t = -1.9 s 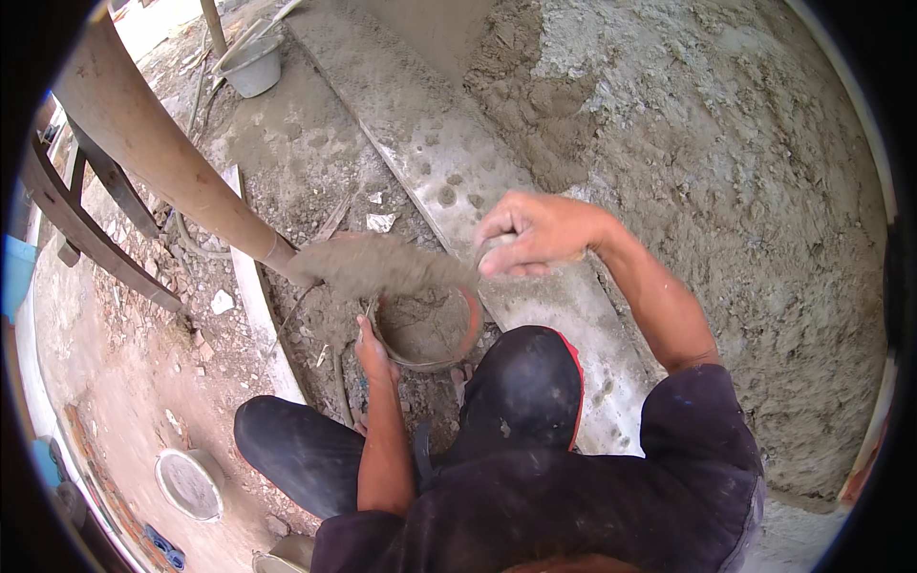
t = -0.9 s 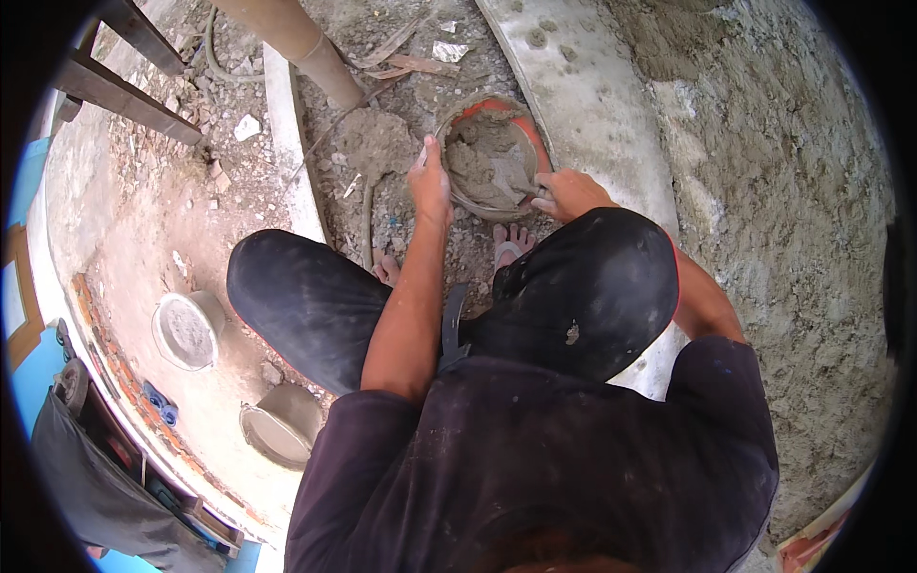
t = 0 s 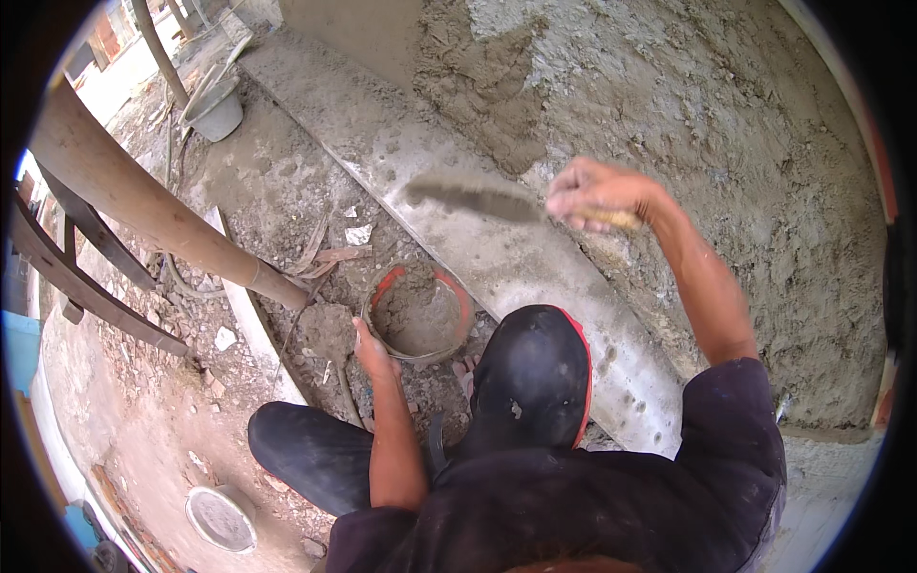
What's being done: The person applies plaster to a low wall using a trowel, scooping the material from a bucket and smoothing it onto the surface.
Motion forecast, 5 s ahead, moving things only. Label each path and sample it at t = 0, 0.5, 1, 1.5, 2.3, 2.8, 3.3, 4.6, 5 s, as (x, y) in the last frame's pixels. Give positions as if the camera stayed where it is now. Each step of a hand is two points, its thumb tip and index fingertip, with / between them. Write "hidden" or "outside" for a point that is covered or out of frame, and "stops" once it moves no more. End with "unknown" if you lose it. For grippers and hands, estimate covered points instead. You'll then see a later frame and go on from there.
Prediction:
metal trowel with wooden handle: (490, 203) (467, 261) (446, 269) (445, 296) (455, 93) (441, 132) (439, 79) (479, 67) (469, 63)
left hand: (355, 318)/(371, 310) (368, 311)/(384, 307) (371, 313)/(383, 314) (363, 319)/(377, 316) (361, 324)/(374, 319) (364, 329)/(378, 325) (367, 329)/(380, 329) (363, 327)/(378, 325) (365, 325)/(380, 322)
right hand: (557, 201)/(567, 212) (513, 263)/(524, 255) (482, 282)/(485, 275) (486, 309)/(489, 297) (487, 131)/(504, 137) (447, 168)/(460, 160) (443, 113)/(455, 108) (480, 108)/(492, 102) (466, 98)/(466, 113)

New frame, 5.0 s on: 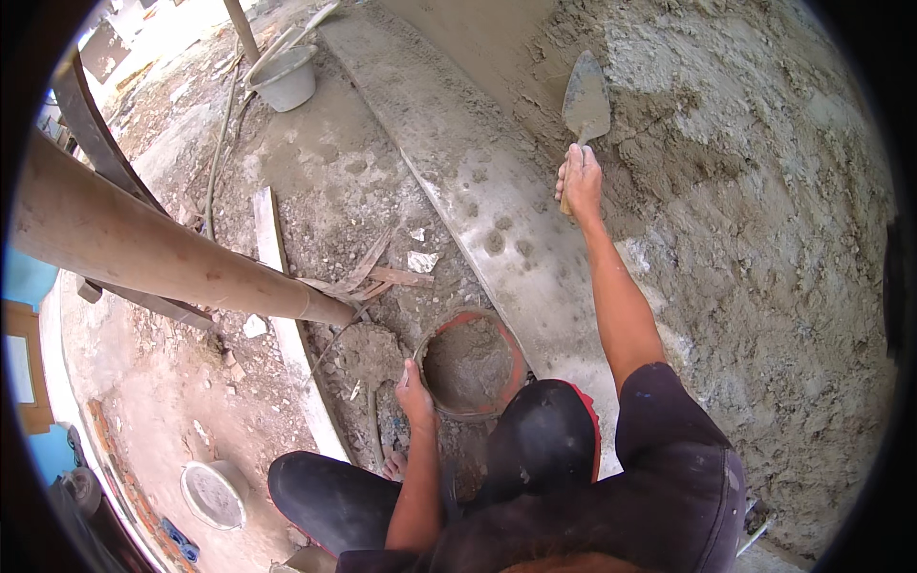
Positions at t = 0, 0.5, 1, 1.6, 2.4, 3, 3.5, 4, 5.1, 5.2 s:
metal trowel with wooden handle: (586, 106) (533, 134) (616, 149) (571, 163) (599, 179) (699, 238) (482, 375) (503, 368) (541, 210) (536, 210)
right hand: (574, 146)/(569, 161) (526, 160)/(540, 164) (600, 193)/(611, 200) (567, 199)/(574, 209) (594, 219)/(601, 232) (664, 297)/(666, 307) (509, 386)/(517, 375) (544, 386)/(552, 373) (535, 238)/(549, 235) (536, 239)/(549, 236)

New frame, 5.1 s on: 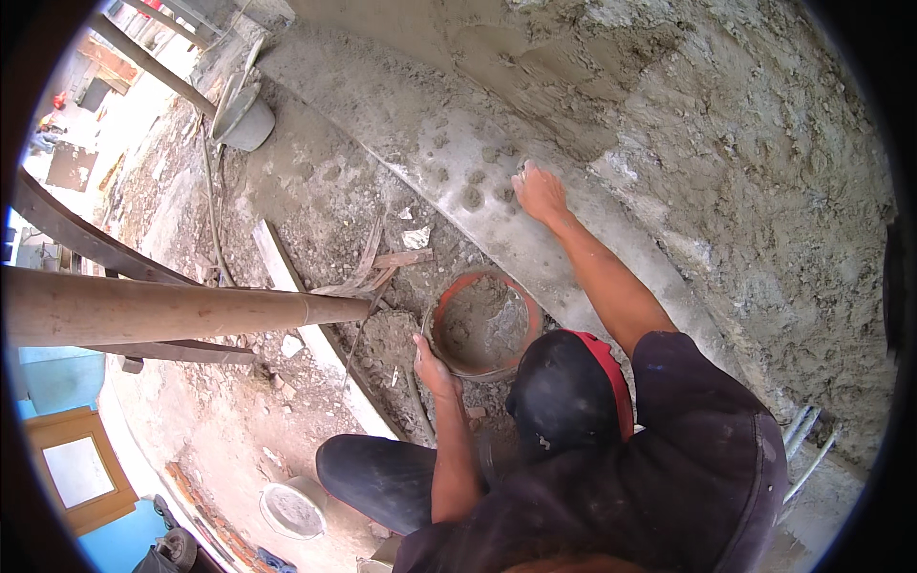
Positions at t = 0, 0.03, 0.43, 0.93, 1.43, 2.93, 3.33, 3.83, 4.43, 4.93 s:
metal trowel with wooden handle: (507, 155) (504, 157) (515, 85) (598, 87) (565, 94) (463, 302) (463, 335) (458, 315) (365, 363) (531, 202)
orange plaster bucket: (483, 325) (479, 325) (482, 324) (481, 326) (478, 322) (444, 343) (446, 334) (445, 328) (441, 335) (442, 335)
left hand: (412, 338)/(431, 330) (412, 338)/(431, 331) (411, 336)/(432, 327) (413, 337)/(432, 329) (410, 332)/(429, 322) (390, 351)/(397, 339) (397, 342)/(402, 331) (393, 338)/(399, 328) (386, 341)/(394, 331) (392, 339)/(391, 328)
right hand: (511, 183)/(525, 176) (512, 184)/(526, 177) (520, 125)/(532, 125) (592, 133)/(600, 146) (574, 144)/(589, 148) (494, 319)/(508, 305) (500, 349)/(507, 332) (502, 327)/(512, 312) (470, 352)/(478, 325) (589, 243)/(603, 237)

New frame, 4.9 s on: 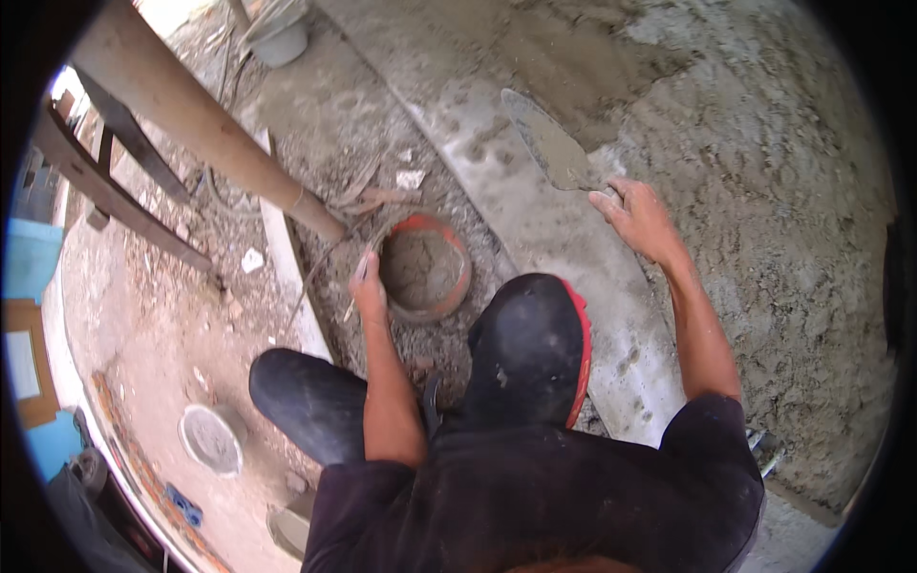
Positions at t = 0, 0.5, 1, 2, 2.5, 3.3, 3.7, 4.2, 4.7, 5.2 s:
metal trowel with wooden handle: (556, 149) (449, 240) (434, 279) (323, 179) (603, 25) outside (500, 47) (517, 123) (453, 240) (445, 287)
right hand: (597, 196)/(608, 198) (496, 253)/(498, 246) (463, 298)/(469, 286) (432, 183)/(449, 165) (625, 67)/(636, 92) (652, 23)/(664, 35) (568, 84)/(576, 83) (560, 160)/(568, 158) (499, 250)/(497, 245) (484, 300)/(484, 288)

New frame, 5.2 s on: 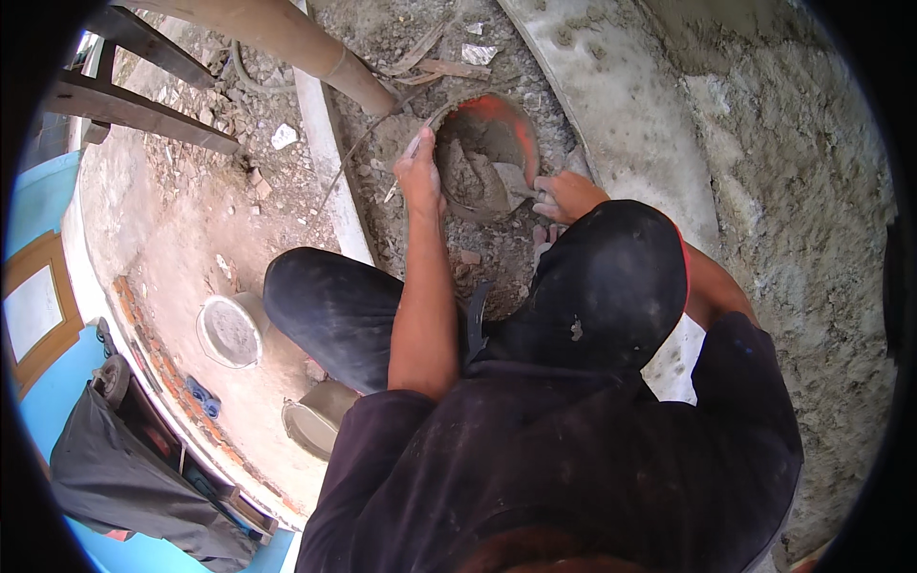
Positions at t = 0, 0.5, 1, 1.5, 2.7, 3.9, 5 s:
metal trowel with wooden handle: (499, 183) (491, 161) (528, 100) hidden outside outside (755, 2)
left hand: (429, 130)/(431, 126) (422, 127)/(427, 127) (422, 123)/(431, 121) (432, 112)/(436, 112) (416, 143)/(423, 142) (417, 138)/(425, 141) (422, 138)/(428, 139)
right hand: (541, 205)/(542, 191) (533, 187)/(542, 176) (605, 142)/(628, 126) unknown

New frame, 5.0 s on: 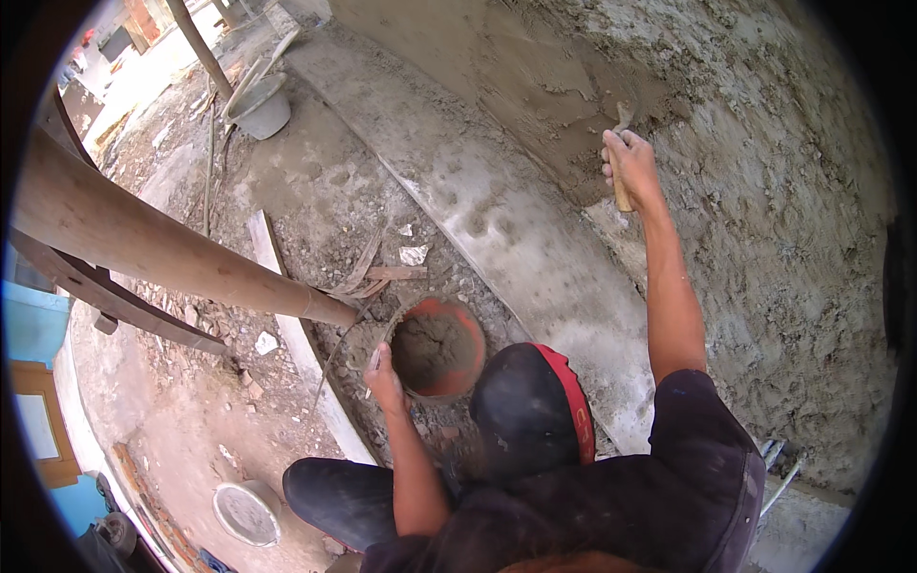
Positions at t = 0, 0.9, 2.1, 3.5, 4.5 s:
metal trowel with wooden handle: (616, 106) (448, 358) (455, 345) (712, 110) (784, 129)
left hand: (384, 344)/(389, 341) (397, 364)/(387, 345) (376, 337)/(392, 333) (374, 316)/(389, 319) (384, 316)/(399, 320)
right hand: (605, 132)/(606, 146) (487, 355)/(492, 346) (496, 358)/(504, 345) (738, 207)/(727, 211) (770, 176)/(769, 194)

